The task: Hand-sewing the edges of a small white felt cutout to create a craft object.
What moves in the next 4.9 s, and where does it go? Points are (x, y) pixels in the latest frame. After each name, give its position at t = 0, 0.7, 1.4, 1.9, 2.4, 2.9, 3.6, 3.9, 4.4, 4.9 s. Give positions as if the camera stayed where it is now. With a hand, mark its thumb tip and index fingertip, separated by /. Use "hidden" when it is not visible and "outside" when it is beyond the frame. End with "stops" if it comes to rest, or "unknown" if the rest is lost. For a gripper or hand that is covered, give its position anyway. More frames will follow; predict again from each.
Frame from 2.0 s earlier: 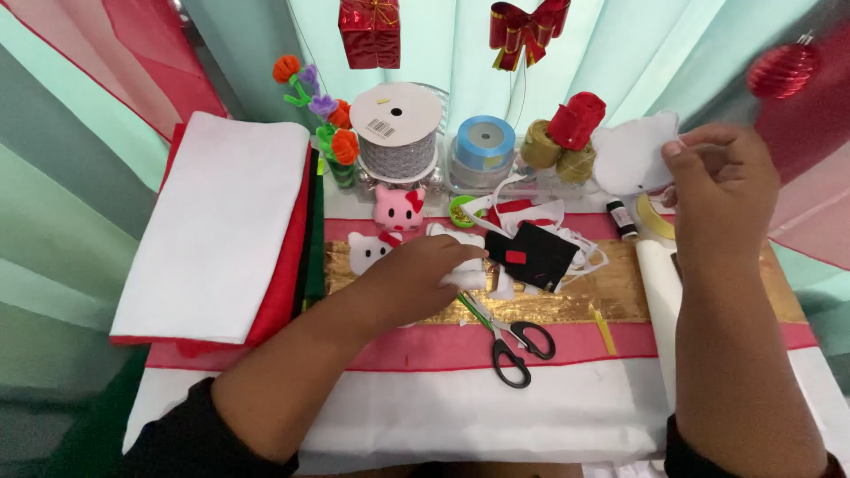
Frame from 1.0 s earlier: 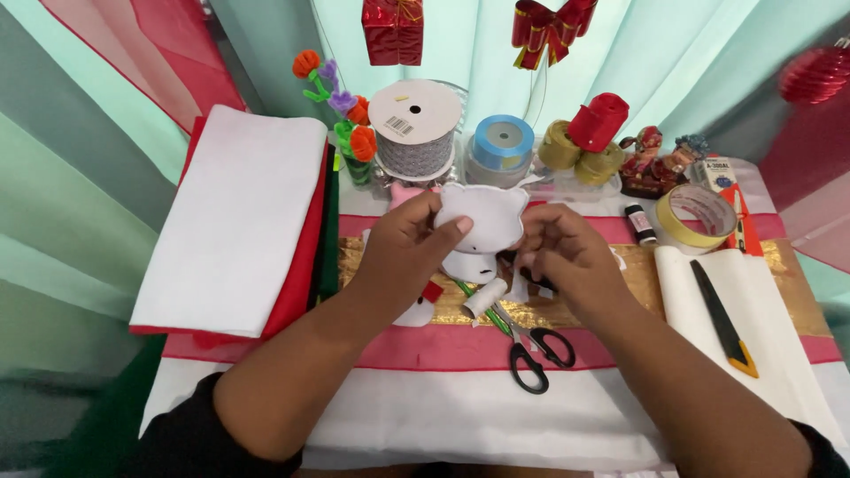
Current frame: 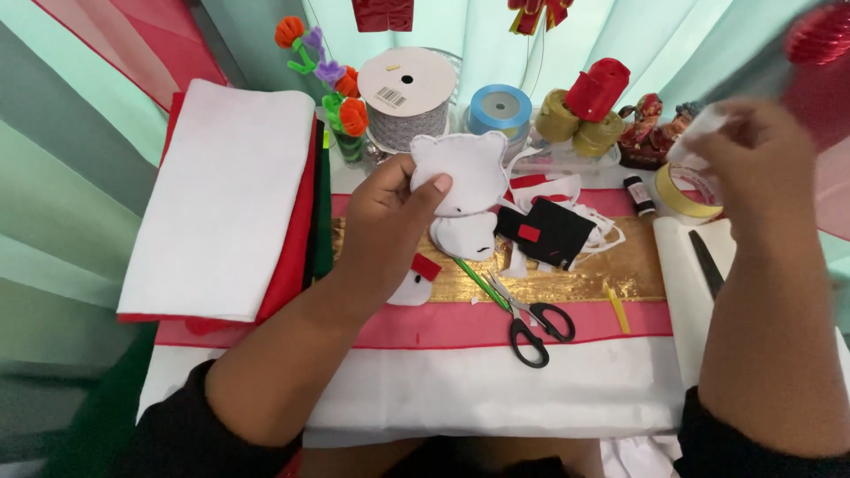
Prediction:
white felt cat-head cutout with stitched edge: (458, 173) (455, 174) (457, 178) (461, 179) (466, 182) (467, 184) (469, 189) stops
bunch of black, white and red felt scraps: (551, 228) (553, 231) (561, 213) (576, 210) stops
left hand: (444, 180)/(441, 184) (443, 169)/(442, 182) (447, 175)/(445, 189) (441, 185)/(437, 197) (452, 189)/(458, 173) (453, 189)/(443, 205) stops
right hand: (698, 136)/(709, 113) (543, 239)/(565, 201) (564, 228)/(575, 202) (497, 257)/(503, 244) (595, 170)/(592, 173) (570, 212)/(556, 209) (567, 224)/(559, 219) (613, 184)/(610, 176) (489, 259)/(485, 245) (605, 171)/(602, 171)

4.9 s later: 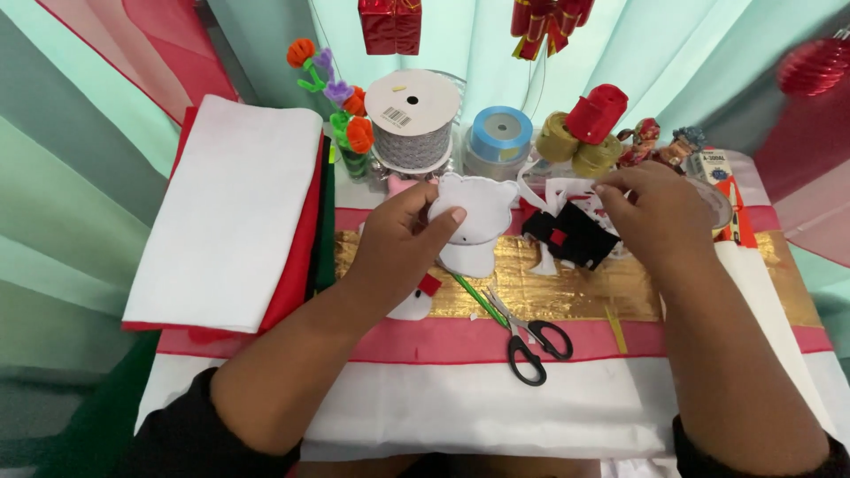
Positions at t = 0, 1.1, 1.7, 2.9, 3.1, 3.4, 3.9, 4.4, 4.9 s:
white felt cat-head cutout with stitched edge: (471, 208) (473, 212) (500, 245) (490, 231) (488, 230) (481, 219) (478, 238) (491, 252) (476, 273)
sewing needle with white thread: hidden hidden hidden hidden hidden hidden hidden (588, 187) (649, 151)
left hand: (448, 211)/(449, 217) (451, 215)/(450, 223) (483, 247)/(477, 233) (471, 233)/(466, 230) (470, 230)/(461, 228) (459, 221)/(455, 220) (466, 228)/(471, 229) (473, 240)/(477, 236) (475, 272)/(474, 273)
right hand: (604, 189)/(601, 190) (539, 244)/(532, 239) (549, 270)/(550, 265) (554, 272)/(556, 259) (588, 203)/(597, 197) (584, 203)/(601, 191) (457, 270)/(466, 242) (565, 186)/(551, 173) (633, 152)/(646, 130)

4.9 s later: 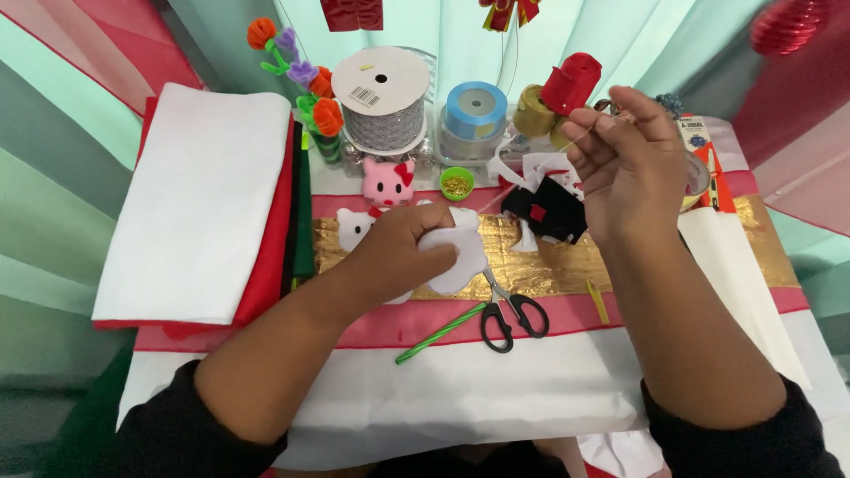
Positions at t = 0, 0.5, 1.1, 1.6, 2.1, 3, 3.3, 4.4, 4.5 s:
white felt cat-head cutout with stitched edge: (452, 252) (446, 226) (429, 200) (439, 198) (437, 209) (442, 237) (440, 236) (413, 211) (413, 211)
sewing needle with white thread: (618, 118) (693, 89) (572, 153) (482, 200) (484, 202) (468, 213) (458, 209) (447, 198) (440, 190)
left hand: (450, 251)/(449, 253) (444, 222)/(467, 176) (425, 193)/(431, 152) (425, 190)/(437, 182) (454, 216)/(428, 142) (459, 212)/(467, 205) (448, 205)/(457, 209) (444, 199)/(447, 199) (433, 190)/(432, 205)
right hand: (601, 120)/(614, 96) (670, 98)/(683, 89) (587, 165)/(584, 163) (479, 211)/(479, 198) (484, 203)/(488, 203) (467, 228)/(463, 221) (506, 209)/(495, 214) (636, 138)/(509, 113) (671, 125)/(531, 95)

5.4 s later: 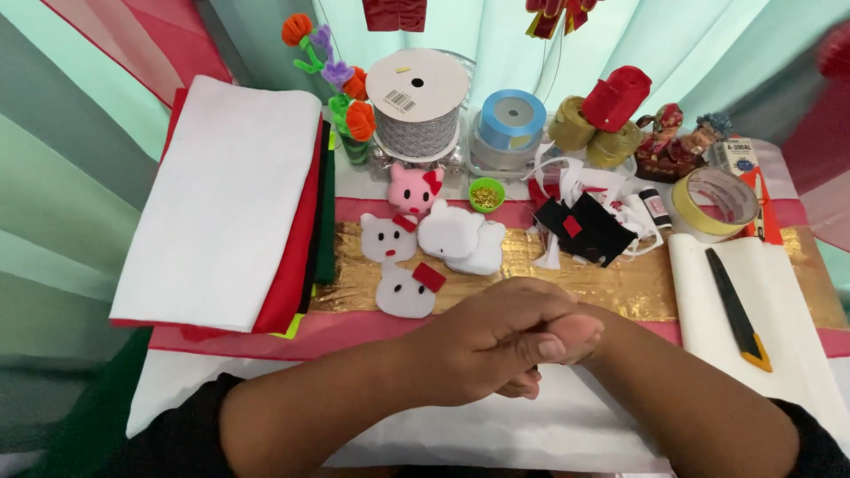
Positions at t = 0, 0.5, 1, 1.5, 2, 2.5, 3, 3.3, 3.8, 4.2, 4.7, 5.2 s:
left hand: (564, 336)/(593, 328) (556, 337)/(569, 344) (561, 353)/(566, 367) (557, 337)/(576, 338) (540, 283)/(577, 323) (539, 288)/(531, 323) (527, 285)/(503, 315) (509, 257)/(530, 302) (454, 207)/(481, 240) (487, 237)/(501, 273) (490, 242)/(501, 279) (496, 248)/(504, 284)
right hand: (602, 265)/(539, 331) (565, 257)/(506, 297) (559, 286)/(498, 302) (570, 307)/(499, 305) (578, 304)/(573, 233) (549, 301)/(573, 219) (532, 299)/(579, 219) (519, 294)/(581, 189) (541, 195)/(551, 170) (600, 175)/(611, 149) (580, 192)/(593, 174) (546, 184)/(576, 196)

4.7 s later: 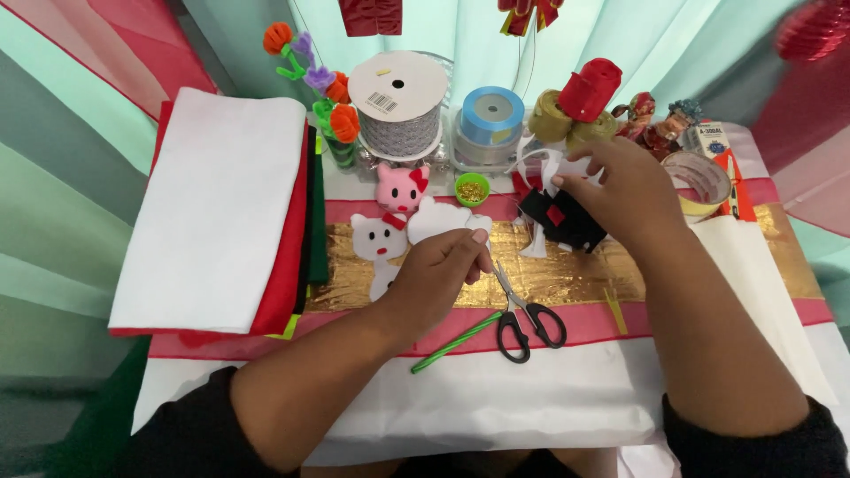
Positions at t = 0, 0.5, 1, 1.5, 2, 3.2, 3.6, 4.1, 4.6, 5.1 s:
left hand: (476, 233)/(489, 268) (482, 239)/(492, 273) (489, 248)/(500, 281) (491, 245)/(497, 275) (492, 248)/(496, 276) (497, 259)/(500, 286) (493, 240)/(506, 256) (510, 270)/(531, 310) (518, 275)/(506, 309) (523, 287)/(495, 288)
right hand: (561, 181)/(573, 163) (528, 175)/(558, 186) (545, 172)/(551, 180) (524, 191)/(541, 186) (533, 182)/(541, 188) (529, 173)/(538, 180) (523, 250)/(564, 125) (505, 298)/(573, 185) (516, 286)/(584, 212) (513, 280)/(591, 211)

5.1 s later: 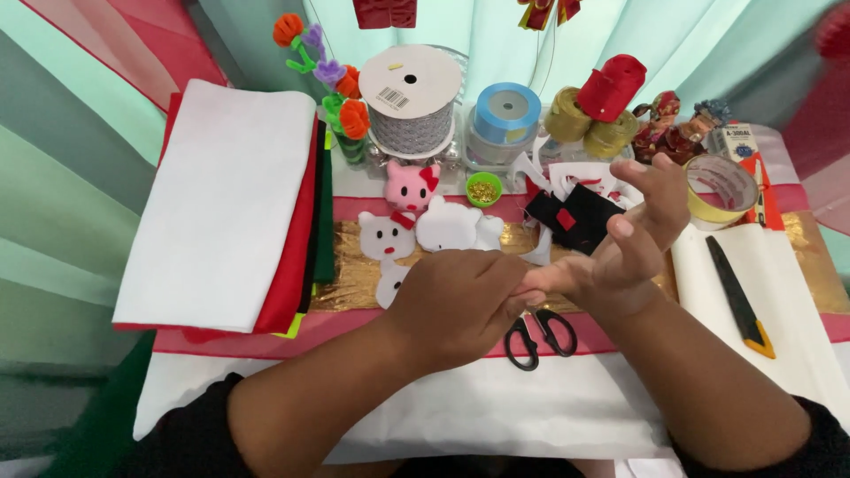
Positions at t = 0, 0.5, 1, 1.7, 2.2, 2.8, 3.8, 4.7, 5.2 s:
white felt cat-head cutout with stitched edge: (448, 226) (448, 226) (448, 226) (448, 226) (448, 226) (450, 223) (453, 200) (465, 214) (468, 224)
sewing needle with white thread: hidden hidden hidden hidden hidden (698, 135) (496, 219) stops
left hand: (536, 297)/(506, 296) (533, 313)/(499, 314) (513, 270)/(495, 275) (533, 331)/(513, 344) (462, 228)/(479, 219) (436, 229)/(452, 182) (461, 207)/(466, 184) (472, 214)/(475, 191) (483, 216)/(481, 205)
right hand: (526, 289)/(613, 221) (507, 317)/(593, 212) (508, 274)/(536, 169) (527, 200)/(535, 203) (562, 178)/(569, 178) (697, 129)/(697, 131) (516, 232)/(501, 220) (524, 221)/(510, 218) (515, 227)/(500, 220)

